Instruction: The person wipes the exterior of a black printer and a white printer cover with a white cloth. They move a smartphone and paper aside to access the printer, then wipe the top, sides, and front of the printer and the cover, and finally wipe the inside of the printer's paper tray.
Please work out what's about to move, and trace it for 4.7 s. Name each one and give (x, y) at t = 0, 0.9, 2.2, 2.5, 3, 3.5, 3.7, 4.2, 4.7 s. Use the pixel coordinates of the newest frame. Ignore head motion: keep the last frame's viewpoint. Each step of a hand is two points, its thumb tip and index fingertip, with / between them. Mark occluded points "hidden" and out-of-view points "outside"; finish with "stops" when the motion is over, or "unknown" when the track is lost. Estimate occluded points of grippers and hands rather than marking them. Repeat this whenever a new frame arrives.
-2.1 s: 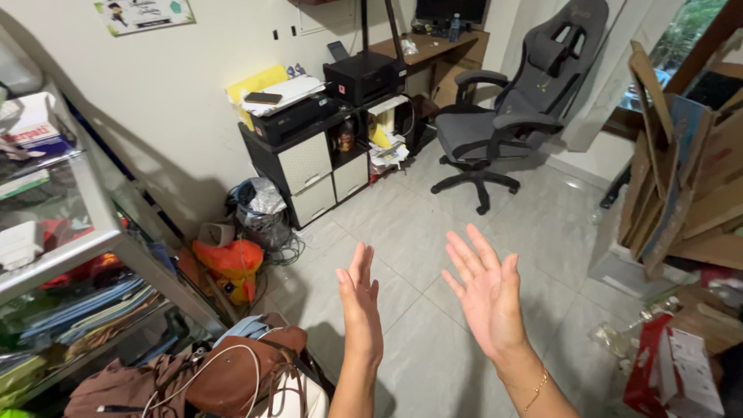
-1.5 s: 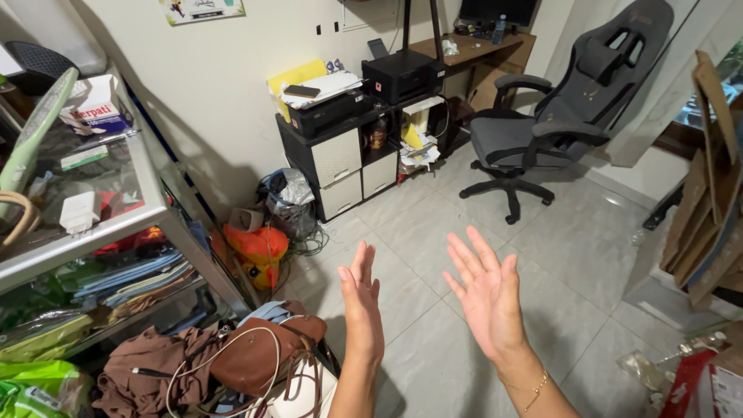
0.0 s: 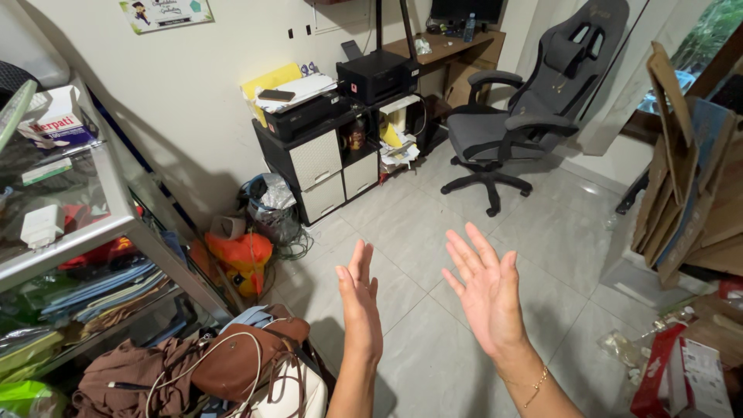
left hand: (337, 271)/(360, 241) (399, 209)/(390, 197) (291, 146)/(286, 147) (300, 124)/(294, 127) (309, 101)/(303, 107) (279, 100)/(280, 111) (269, 110)/(272, 126) (261, 149)/(278, 157) (267, 150)/(283, 155)
right hand: (516, 252)/(467, 225) (521, 220)/(502, 195) (375, 105)/(360, 105) (374, 87)/(359, 88) (375, 67)/(361, 69) (339, 73)/(329, 80) (332, 80)/(323, 91) (344, 102)/(332, 119) (344, 106)/(330, 124)

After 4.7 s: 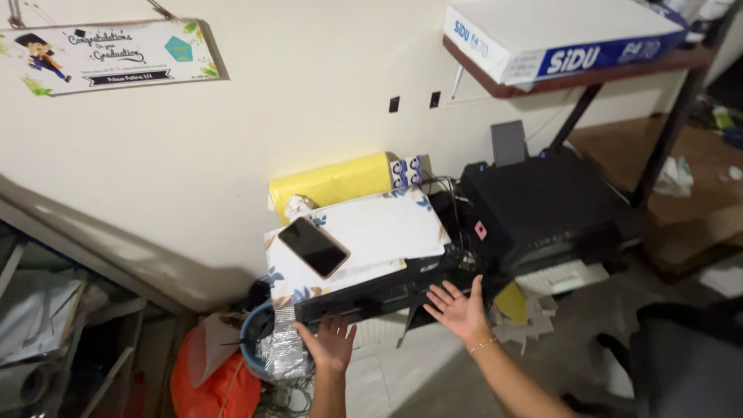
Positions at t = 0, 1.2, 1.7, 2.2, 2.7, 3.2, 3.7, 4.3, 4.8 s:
left hand: (292, 325)/(332, 310) (377, 280)/(398, 282) (432, 260)/(446, 264) (526, 247)/(510, 226) (532, 224)/(513, 212) (512, 222)/(483, 208) (501, 240)/(475, 241) (521, 277)/(497, 264) (546, 290)/(525, 275)
right hand: (482, 275)/(441, 281) (547, 248)/(502, 252) (596, 257)/(549, 257) (545, 236)/(538, 219) (536, 221)/(528, 206) (561, 210)/(558, 196) (618, 223)/(626, 212) (599, 267)/(591, 259) (589, 264)/(559, 264)

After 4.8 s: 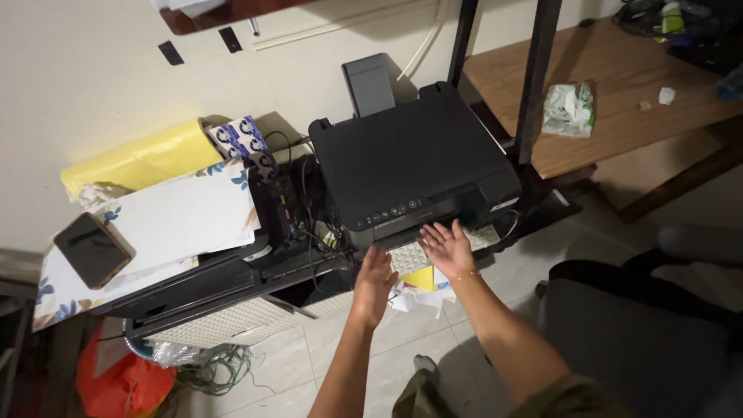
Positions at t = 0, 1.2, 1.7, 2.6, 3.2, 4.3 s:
black smartphone in a tan case: (92, 250) (92, 250) (92, 250) (92, 250) (92, 250) (68, 248)
stack of white papers with blue floral corners: (149, 236) (149, 236) (149, 236) (149, 236) (149, 236) (179, 237)
left hand: (383, 267)/(374, 246) (389, 268)/(381, 236) (378, 269)/(383, 233) (198, 308)/(150, 279) (66, 290)/(10, 283) (38, 271)/(62, 275)
right hand: (457, 221)/(434, 222) (404, 266)/(391, 229) (404, 266)/(403, 229) (219, 291)/(219, 263) (80, 290)/(76, 262) (69, 278)/(73, 228)

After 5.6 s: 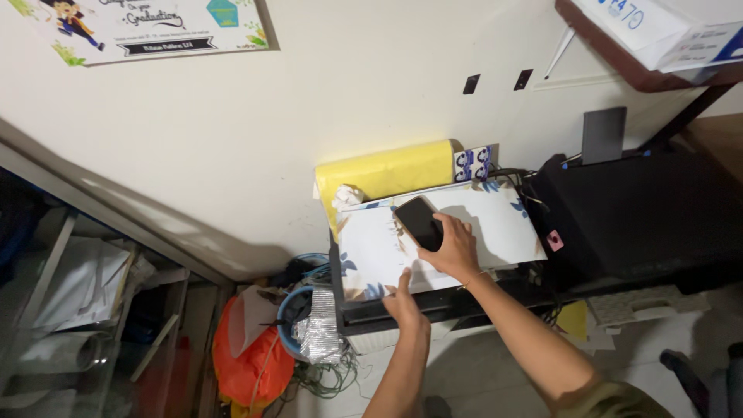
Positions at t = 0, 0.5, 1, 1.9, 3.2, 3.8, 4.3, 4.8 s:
black smartphone in a tan case: (423, 225) (422, 227) (414, 231) (381, 247) outside hidden hidden hidden
stack of white papers with blue floral corners: (439, 238) (437, 238) (430, 232) (404, 231) hidden hidden hidden hidden
left hand: (406, 269)/(399, 270) (425, 256)/(422, 247) (418, 252)/(414, 243) (391, 267)/(376, 259) outside outside unknown
right hand: (421, 251)/(437, 215) (425, 252)/(436, 217) (436, 264)/(437, 242) (421, 258)/(421, 242) outside outside outside outside

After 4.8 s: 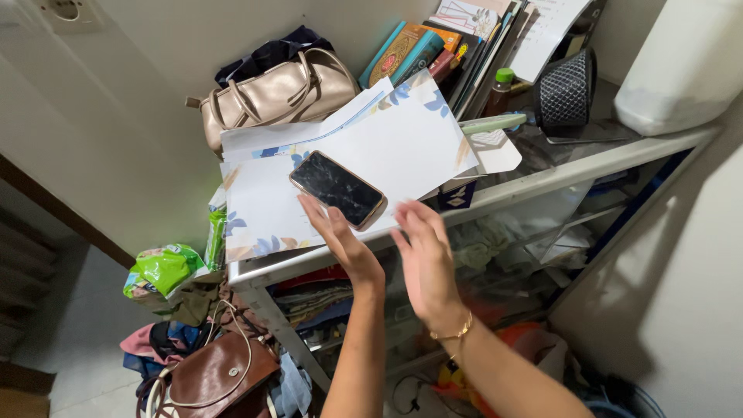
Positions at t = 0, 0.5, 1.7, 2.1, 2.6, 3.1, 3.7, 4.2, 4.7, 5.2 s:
left hand: (333, 213)/(302, 197) (392, 257)/(367, 227) unknown
right hand: (418, 216)/(411, 201) (479, 238)/(430, 219) unknown

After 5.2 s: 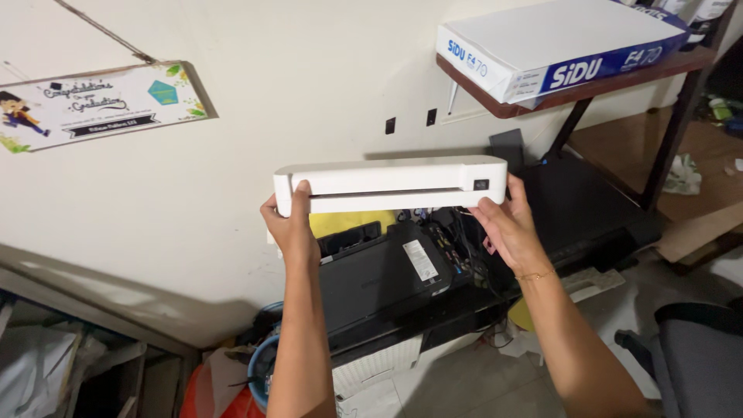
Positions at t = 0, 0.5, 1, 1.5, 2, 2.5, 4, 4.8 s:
white oblong laminator (printer cover): (390, 185) (386, 192) (376, 221) (379, 236) (394, 247) (402, 243) (365, 282) (367, 273)
left hand: (300, 185)/(285, 191) (280, 198)/(297, 186) (292, 219)/(299, 207) (305, 199)/(325, 187) (324, 218)/(361, 194) (365, 234)/(357, 214) (329, 291)/(335, 304) (338, 294)/(344, 306)
right hand: (483, 201)/(493, 170) (456, 226)/(493, 169) (449, 265)/(473, 196) (422, 311)/(453, 263) (432, 308)/(468, 286) (454, 302)/(471, 264) (423, 259)/(422, 257) (419, 270)/(427, 264)

